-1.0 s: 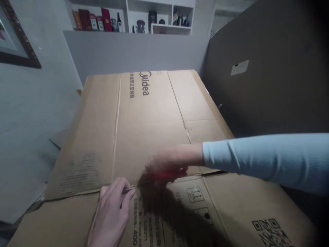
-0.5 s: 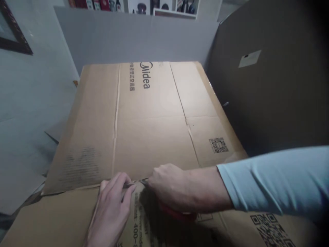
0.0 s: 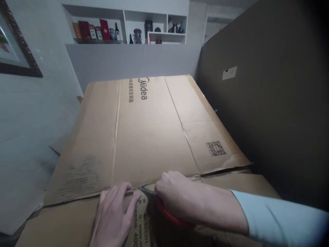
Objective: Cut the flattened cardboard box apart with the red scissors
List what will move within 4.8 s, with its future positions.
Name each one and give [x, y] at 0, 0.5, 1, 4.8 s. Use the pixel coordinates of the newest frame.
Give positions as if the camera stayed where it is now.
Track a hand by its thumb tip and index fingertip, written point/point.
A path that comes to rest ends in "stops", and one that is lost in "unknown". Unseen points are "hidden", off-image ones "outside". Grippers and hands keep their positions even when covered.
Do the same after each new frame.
red scissors: [163, 207] [190, 175] [178, 191] hidden
left hand: [136, 194]/[132, 194] [136, 193]/[131, 196] [122, 191]/[122, 194] unknown
right hand: [161, 203]/[164, 202] [181, 184]/[187, 176] [171, 207]/[180, 200] unknown

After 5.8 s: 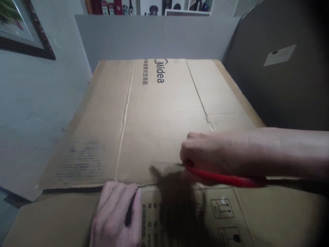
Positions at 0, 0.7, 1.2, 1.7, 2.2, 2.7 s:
red scissors: [151, 160] [140, 127] [145, 125] [144, 128] [149, 129] [150, 128]
left hand: [138, 194]/[141, 196] [135, 192]/[133, 193] [133, 193]/[130, 197] [154, 182]/[146, 201] [165, 177]/[161, 178] [166, 179]/[165, 191]

